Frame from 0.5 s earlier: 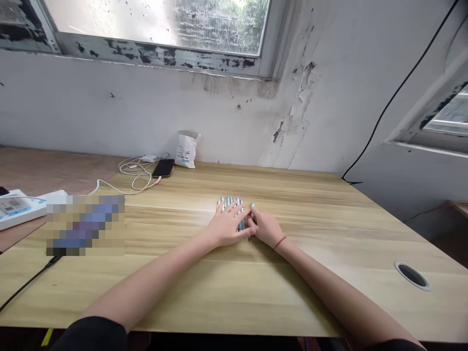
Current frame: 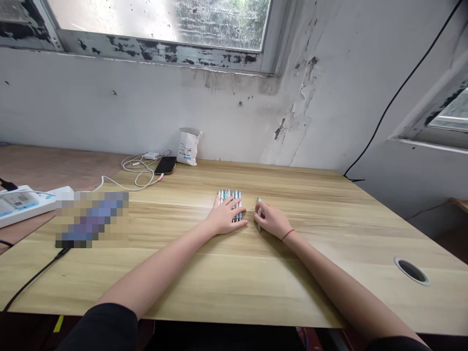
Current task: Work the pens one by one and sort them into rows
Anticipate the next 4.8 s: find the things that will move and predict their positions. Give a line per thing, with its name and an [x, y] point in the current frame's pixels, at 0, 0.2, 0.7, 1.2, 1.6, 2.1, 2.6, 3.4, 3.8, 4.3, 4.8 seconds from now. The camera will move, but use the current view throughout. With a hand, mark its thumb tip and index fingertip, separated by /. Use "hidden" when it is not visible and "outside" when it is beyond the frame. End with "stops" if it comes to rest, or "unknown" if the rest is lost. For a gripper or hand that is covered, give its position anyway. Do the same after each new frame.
green and white pen: [259, 213] [255, 206] [255, 203] [245, 207] [242, 205] [244, 206] [243, 205] [240, 203] [240, 205] stops
left hand: [247, 223]/[247, 213] [246, 225]/[244, 212] [245, 219]/[246, 206] [240, 207]/[247, 203] [238, 205]/[240, 202] [238, 209]/[238, 211] [239, 205]/[241, 204] [231, 207]/[240, 201] [239, 210]/[243, 203] [238, 209]/[242, 204] [242, 211]/[243, 207]
right hand: [258, 214]/[256, 212] [260, 210]/[256, 206] [260, 208]/[261, 212] [254, 209]/[250, 208] [262, 209]/[260, 215] [268, 204]/[263, 208] [265, 207]/[260, 210] [256, 206]/[255, 210] [255, 206]/[254, 207] [253, 209]/[252, 207] [252, 211]/[251, 209]

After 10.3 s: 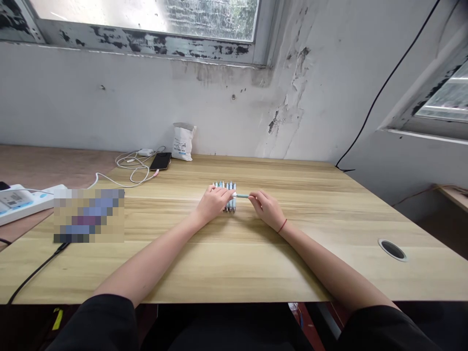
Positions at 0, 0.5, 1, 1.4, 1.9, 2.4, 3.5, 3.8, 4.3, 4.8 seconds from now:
green and white pen: [234, 195] [235, 195] [282, 182] [280, 182] stops
left hand: [232, 198]/[235, 192] [231, 197]/[233, 196] [239, 205]/[238, 189] [238, 208]/[235, 195] [234, 204]/[235, 195] [232, 202]/[234, 194] [232, 196]/[234, 192] [233, 199]/[232, 198] stops
right hand: [251, 198]/[249, 198] [249, 200]/[249, 207] [283, 188]/[285, 194] [281, 189]/[284, 193] [279, 187]/[279, 189] [234, 211]/[232, 204] [247, 199]/[241, 197] [249, 199]/[246, 203] [248, 198]/[244, 198] [245, 200]/[243, 201]

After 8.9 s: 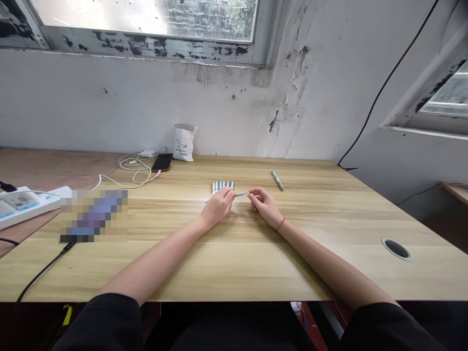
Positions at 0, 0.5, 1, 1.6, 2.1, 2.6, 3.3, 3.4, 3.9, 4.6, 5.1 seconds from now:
light blue and white pen: [233, 196] [234, 197] [235, 199] [234, 199] [234, 200] [235, 200] [235, 198] [235, 198] [236, 198] [252, 176] [284, 180]
right hand: [250, 195]/[250, 194] [248, 197]/[247, 195] [248, 197]/[246, 202] [248, 198]/[248, 205] [247, 201]/[248, 203] [248, 202]/[248, 208] [249, 199]/[250, 209] [247, 200]/[249, 206] [250, 201]/[251, 203] [267, 187]/[267, 192] [290, 185]/[291, 192]

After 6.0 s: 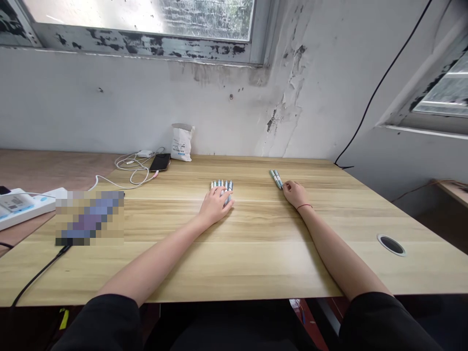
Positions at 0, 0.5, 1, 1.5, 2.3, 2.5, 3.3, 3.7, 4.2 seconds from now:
blue and white pen: [230, 193] [230, 193] [230, 193] [233, 193] [237, 198] [237, 197] [235, 200] [235, 203] [233, 204]
left hand: [232, 202]/[233, 193] [232, 202]/[233, 194] [227, 198]/[228, 192] [226, 198]/[230, 194] [235, 200]/[237, 197] [235, 200]/[238, 197] [235, 205]/[243, 198] [238, 204]/[239, 202] [240, 206]/[236, 203]
right hand: [284, 186]/[283, 187] [273, 177]/[279, 179] [247, 190]/[247, 184] [232, 204]/[231, 204] [252, 198]/[249, 200] [254, 200]/[252, 206] [251, 199]/[249, 196] [249, 201]/[248, 200] [247, 204]/[246, 202]

